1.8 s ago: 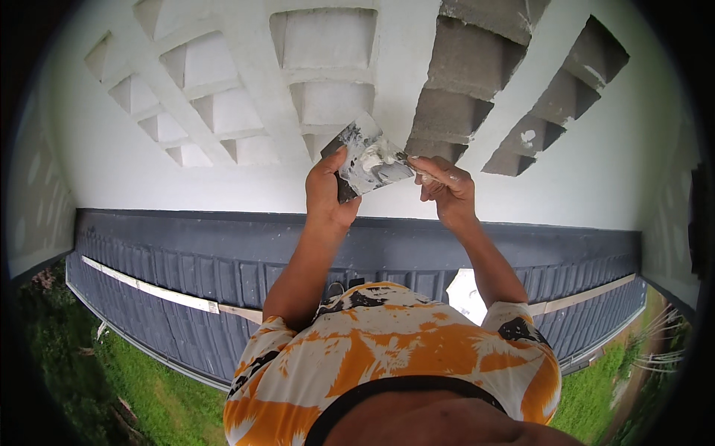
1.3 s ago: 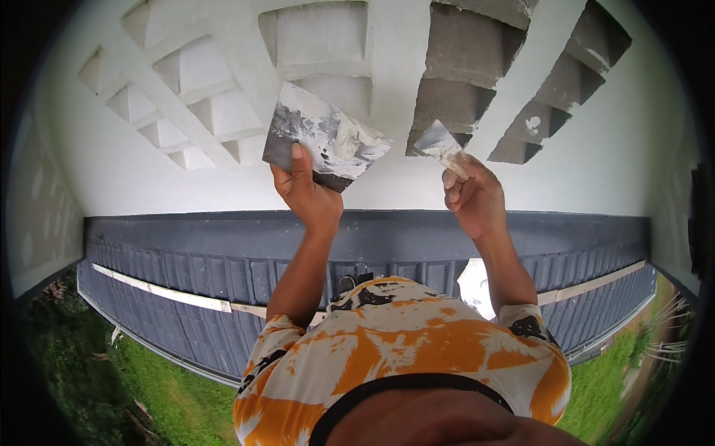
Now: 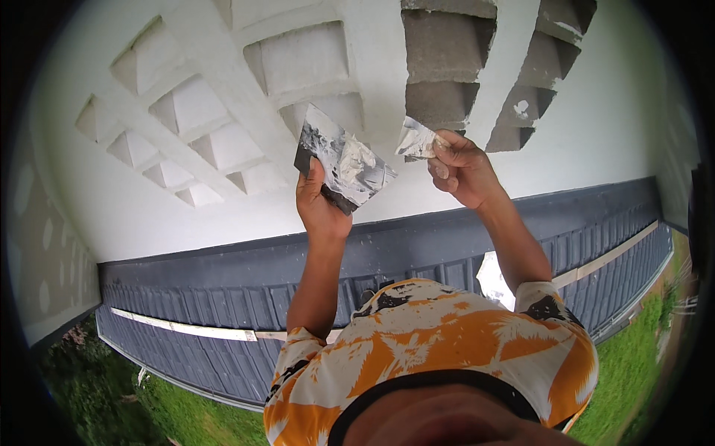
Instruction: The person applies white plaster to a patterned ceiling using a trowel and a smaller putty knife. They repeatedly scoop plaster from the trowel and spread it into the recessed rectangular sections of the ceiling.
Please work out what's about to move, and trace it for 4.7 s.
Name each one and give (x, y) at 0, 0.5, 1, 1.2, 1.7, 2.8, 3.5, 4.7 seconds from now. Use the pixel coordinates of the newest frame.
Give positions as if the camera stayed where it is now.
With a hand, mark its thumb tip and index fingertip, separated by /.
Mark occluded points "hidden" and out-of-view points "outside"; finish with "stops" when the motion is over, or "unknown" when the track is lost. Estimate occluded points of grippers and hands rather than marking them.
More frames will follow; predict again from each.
wide flat metal plaster trowel: (341, 159) (346, 171) (322, 226) (327, 240) (323, 245) (325, 202) (333, 202) (348, 203)
small narrow putty knife: (422, 140) (400, 166) (473, 15) outside outside (411, 90) (376, 170) (428, 140)
left hand: (311, 161)/(318, 144) (323, 164)/(330, 157) (305, 227)/(309, 219) (313, 242)/(317, 233) (309, 246)/(313, 237) (301, 203)/(307, 190) (328, 216)/(326, 195) (337, 215)/(336, 199)
right hand: (436, 145)/(423, 147) (416, 163)/(413, 168) (488, 34)/(485, 23) outside outside (433, 92)/(425, 83) (403, 170)/(394, 171) (454, 151)/(433, 144)

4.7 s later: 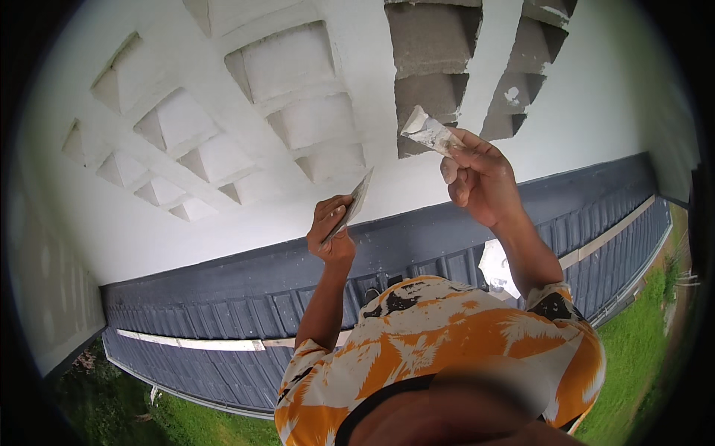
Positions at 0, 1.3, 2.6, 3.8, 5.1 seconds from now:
wide flat metal plaster trowel: (352, 205) (340, 229) (337, 238) (319, 171) (378, 177)
small narrow putty knife: (433, 134) outside outside (428, 164) (426, 160)
left hand: (341, 219)/(339, 202) (324, 230)/(323, 221) (321, 239)/(322, 231) (305, 187)/(304, 175) (354, 177)/(362, 167)
right hand: (461, 143)/(439, 137) outside outside (447, 176)/(432, 168) (446, 163)/(427, 158)

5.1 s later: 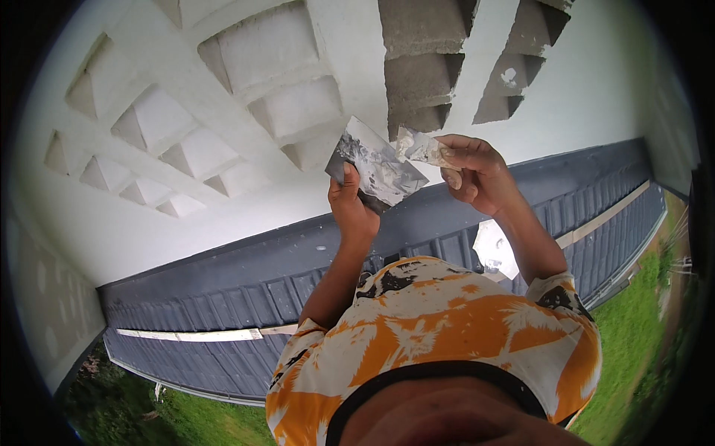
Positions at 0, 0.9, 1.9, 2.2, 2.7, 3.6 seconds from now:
wide flat metal plaster trowel: (373, 166) (381, 176) (380, 178) (367, 200) (353, 220) (339, 224)
small narrow putty knife: (426, 149) (423, 149) (502, 46) outside outside outside
left hand: (348, 167)/(356, 156) (354, 165)/(368, 153) (367, 180)/(371, 180) (354, 198)/(356, 198) (339, 219)/(341, 216) (325, 222)/(326, 217)
right hand: (448, 153)/(426, 147) (449, 158)/(431, 149) (521, 72)/(506, 63) outside outside outside

